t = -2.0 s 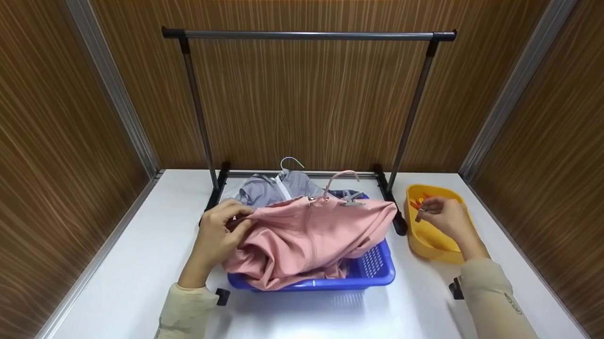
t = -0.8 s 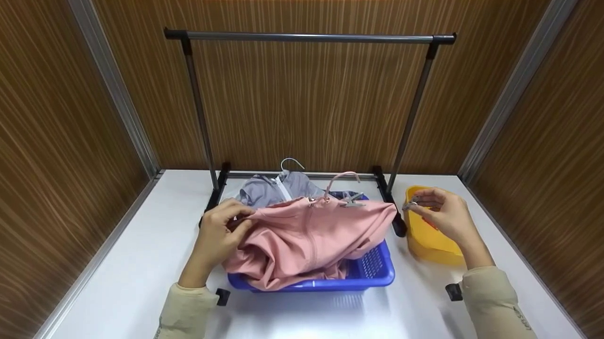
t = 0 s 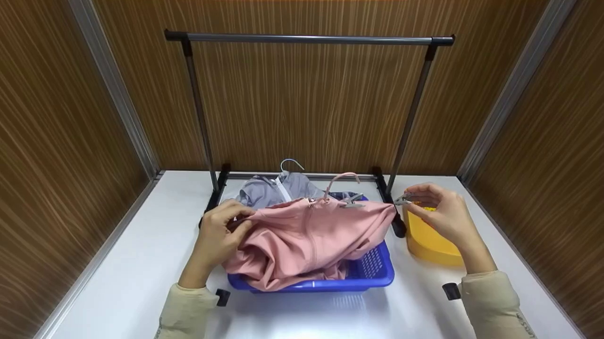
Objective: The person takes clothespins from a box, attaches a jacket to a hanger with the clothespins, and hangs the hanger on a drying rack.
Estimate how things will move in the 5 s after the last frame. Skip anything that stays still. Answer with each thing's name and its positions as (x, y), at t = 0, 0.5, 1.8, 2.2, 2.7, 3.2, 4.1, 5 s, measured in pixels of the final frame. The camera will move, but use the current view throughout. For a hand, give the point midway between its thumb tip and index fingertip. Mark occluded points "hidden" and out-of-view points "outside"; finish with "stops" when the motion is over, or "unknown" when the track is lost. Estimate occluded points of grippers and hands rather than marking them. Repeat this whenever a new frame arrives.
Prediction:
gray clothespin: (404, 200) (398, 199) (373, 206) (365, 207) (356, 209) (345, 211) (324, 212) (308, 213)
right hand: (411, 197) (406, 197) (385, 206) (377, 209) (366, 210) (354, 212) (334, 212) (319, 212)

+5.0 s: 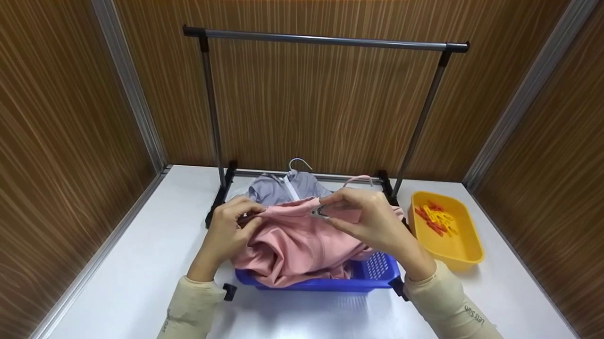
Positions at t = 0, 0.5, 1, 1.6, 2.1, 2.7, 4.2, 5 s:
gray clothespin: (319, 212) (313, 213) (309, 215) (303, 215) (297, 215) (296, 209) (297, 208) (294, 216)
right hand: (329, 212) (325, 213) (320, 215) (310, 214) (304, 215) (307, 209) (307, 209) (304, 219)

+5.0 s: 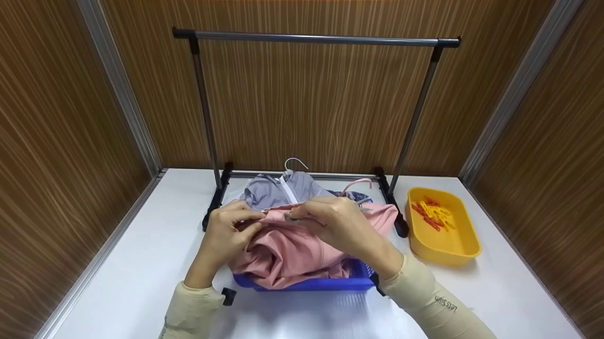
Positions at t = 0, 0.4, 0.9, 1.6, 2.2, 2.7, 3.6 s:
pink clothes hanger: (344, 191) (344, 192) (342, 191) (333, 191) (330, 188) (323, 180) hidden
gray clothespin: (290, 217) (289, 215) (289, 212) (287, 205) (284, 202) (278, 196) hidden
gray clothespin: hidden (360, 210) (358, 207) (356, 199) (356, 197) (351, 190) hidden
right hand: (300, 219) (297, 216) (294, 210) (316, 226) (331, 236) (340, 239) unknown

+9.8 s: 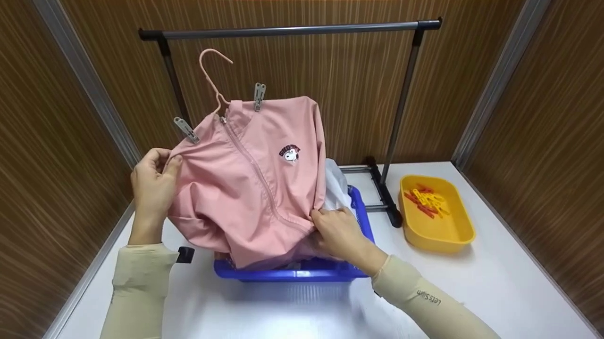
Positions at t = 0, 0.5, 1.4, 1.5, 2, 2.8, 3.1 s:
pink zip jacket: (251, 183) (251, 182) (253, 188) (254, 189) (254, 197) (254, 211) hidden

